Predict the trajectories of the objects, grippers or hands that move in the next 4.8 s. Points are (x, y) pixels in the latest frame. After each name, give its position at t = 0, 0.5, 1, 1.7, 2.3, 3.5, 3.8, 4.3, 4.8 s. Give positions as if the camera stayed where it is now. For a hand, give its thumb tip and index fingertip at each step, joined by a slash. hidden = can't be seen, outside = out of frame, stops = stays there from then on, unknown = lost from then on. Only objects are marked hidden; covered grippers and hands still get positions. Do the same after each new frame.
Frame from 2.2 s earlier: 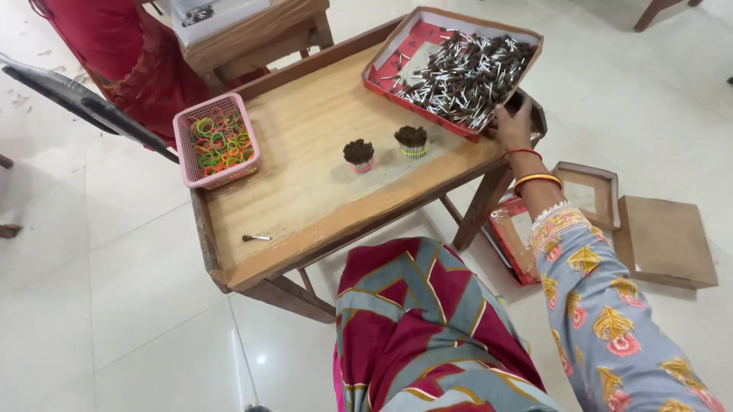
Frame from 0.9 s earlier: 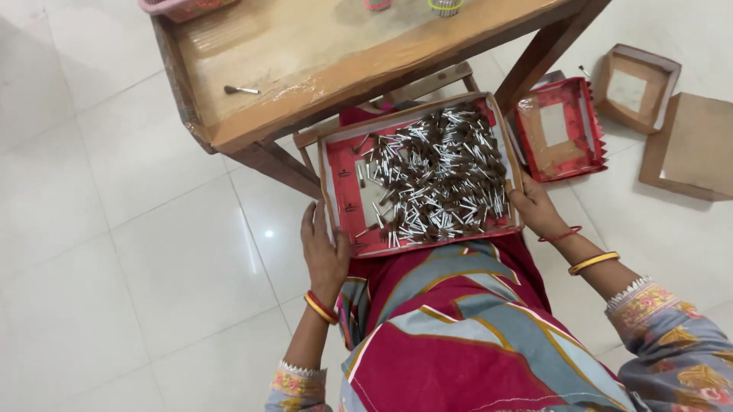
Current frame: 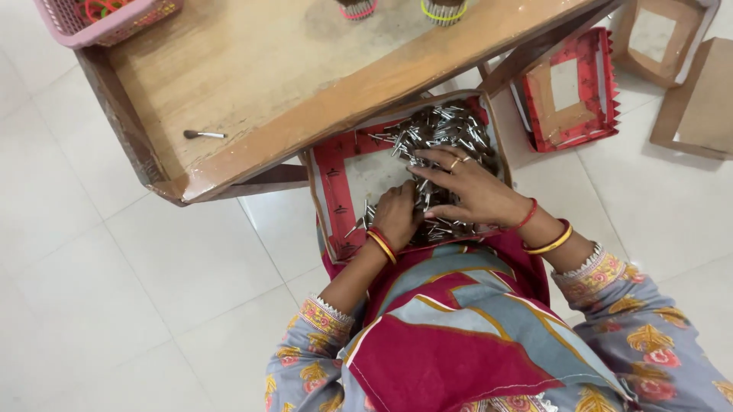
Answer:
bunch of small brown-bristled brushes: hidden (404, 203) (402, 208) (401, 215) (411, 226) (402, 198) (399, 201) (408, 198) (411, 185)
left hand: (422, 212)/(413, 189) (396, 175)/(417, 173) (395, 243)/(392, 224) (393, 187)/(410, 185) (414, 211)/(412, 185) (419, 211)/(398, 162) (422, 206)/(413, 170) (422, 202)/(415, 169) (412, 192)/(408, 170)
right hand: (427, 207)/(412, 169) (415, 192)/(402, 180) (409, 195)/(398, 171) (410, 206)/(398, 188) (404, 243)/(377, 195) (407, 218)/(390, 187) (414, 199)/(404, 187) (409, 225)/(390, 183) (430, 176)/(421, 151)

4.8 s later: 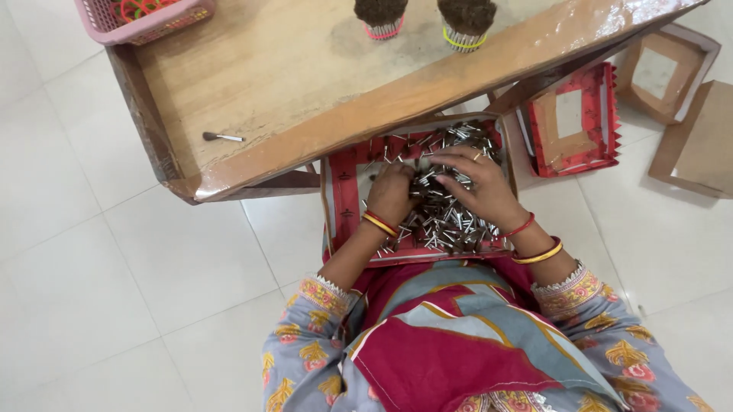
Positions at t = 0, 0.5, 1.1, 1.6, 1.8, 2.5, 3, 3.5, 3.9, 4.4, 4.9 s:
bunch of small brown-bristled brushes: (417, 189) (403, 214) (408, 211) (403, 203) (410, 212) (405, 203) (408, 220) (398, 217) (400, 216) stops
left hand: (417, 195)/(414, 174) (406, 186)/(414, 181) (420, 202)/(419, 179) (426, 206)/(422, 181) (407, 185)/(418, 180) (432, 214)/(397, 154) (408, 190)/(418, 185) (396, 227)/(395, 182) (394, 205)/(393, 198) (407, 207)/(412, 185) (413, 206)/(410, 177)
right hand: (438, 179)/(431, 154) (411, 214)/(405, 187) (404, 240)/(386, 183) (417, 198)/(406, 190) (426, 193)/(414, 188) (414, 213)/(400, 203) (415, 207)/(406, 193) (410, 169)/(403, 131) (419, 175)/(401, 156) (400, 238)/(386, 185) (399, 239)/(383, 187)

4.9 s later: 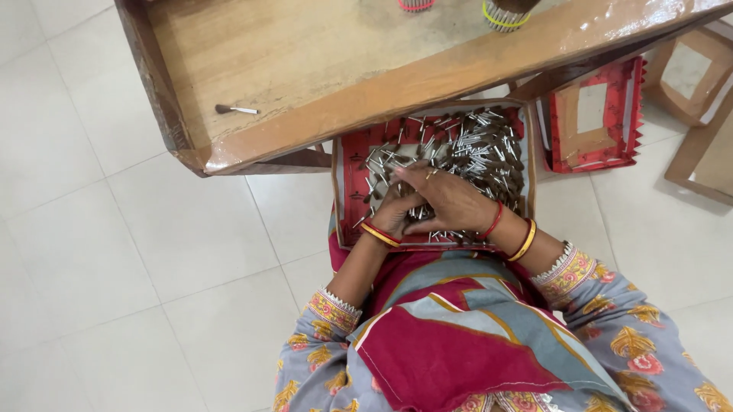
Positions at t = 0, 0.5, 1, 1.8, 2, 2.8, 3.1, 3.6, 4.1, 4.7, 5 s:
bunch of small brown-bristled brushes: (417, 206) (418, 206) (416, 203) (414, 199) (410, 182) (415, 200) (413, 186) (404, 181) (411, 189) (420, 204) (415, 192)
left hand: (427, 193)/(425, 163) (429, 194)/(430, 166) (400, 170)/(400, 158) (422, 202)/(425, 164) (424, 196)/(424, 157) (427, 195)/(432, 163) (436, 198)/(415, 148) (422, 182)/(419, 158) (433, 202)/(408, 144) (422, 183)/(431, 169) (438, 204)/(410, 150)
right hand: (411, 226)/(400, 171) (406, 227)/(388, 175) (416, 187)/(404, 155) (410, 223)/(391, 177) (421, 195)/(409, 181) (412, 228)/(384, 181) (416, 200)/(407, 187) (438, 177)/(429, 166) (425, 206)/(411, 191) (413, 218)/(399, 189) (418, 215)/(404, 189)

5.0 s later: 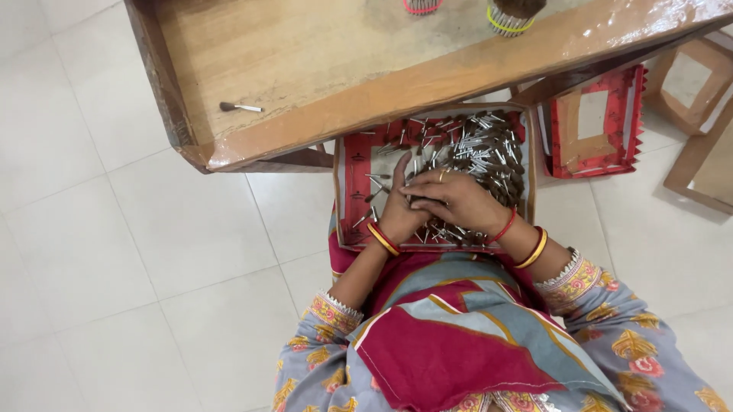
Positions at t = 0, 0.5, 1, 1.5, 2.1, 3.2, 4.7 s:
left hand: (436, 207)/(409, 154) (419, 208)/(413, 170) (434, 210)/(415, 160) (435, 196)/(434, 175) (434, 198)/(408, 153) (434, 195)/(430, 172) (414, 178)/(422, 162)
right hand: (416, 218)/(403, 192) (419, 202)/(406, 196) (416, 223)/(403, 186) (439, 187)/(425, 178) (420, 211)/(405, 198) (433, 193)/(424, 183) (406, 221)/(392, 191)

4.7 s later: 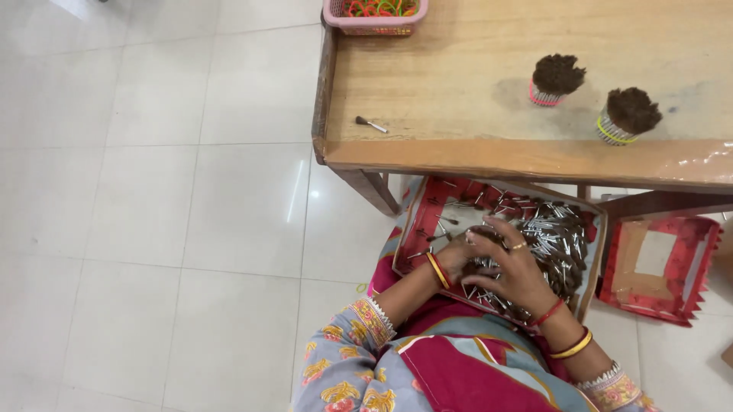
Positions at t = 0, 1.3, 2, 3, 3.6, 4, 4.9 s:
bunch of small brown-bristled brushes: (481, 250) (479, 243) (482, 245) (477, 261) (479, 258) (434, 224) hidden
left hand: (483, 241)/(493, 231) (494, 253)/(488, 211) (496, 260)/(481, 207) (491, 267)/(498, 243) (484, 253)/(491, 235) (437, 234)/(443, 206) (462, 265)/(465, 257)
right hand: (471, 271)/(470, 239) (484, 265)/(472, 251) (484, 263)/(475, 247) (476, 276)/(469, 236) (477, 269)/(487, 233) (478, 201)/(469, 180) (518, 246)/(501, 227)

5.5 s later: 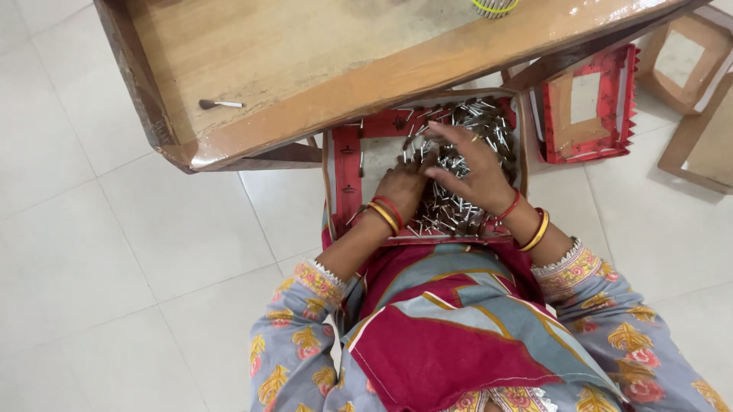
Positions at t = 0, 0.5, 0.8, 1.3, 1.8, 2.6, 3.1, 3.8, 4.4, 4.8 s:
left hand: (426, 188)/(427, 160) (425, 191)/(418, 174) (411, 175)/(420, 170) (423, 188)/(427, 160) (429, 192)/(414, 148) (421, 188)/(421, 160) (420, 191)/(422, 155) (423, 191)/(424, 147) (428, 189)/(403, 136) (427, 184)/(416, 147)
right hand: (428, 173)/(433, 123) (416, 189)/(405, 165) (427, 178)/(421, 168) (405, 225)/(389, 159) (416, 191)/(404, 165) (405, 218)/(389, 159) (409, 215)/(389, 159) (405, 213)/(384, 166) (423, 189)/(403, 174) (420, 182)/(409, 153)

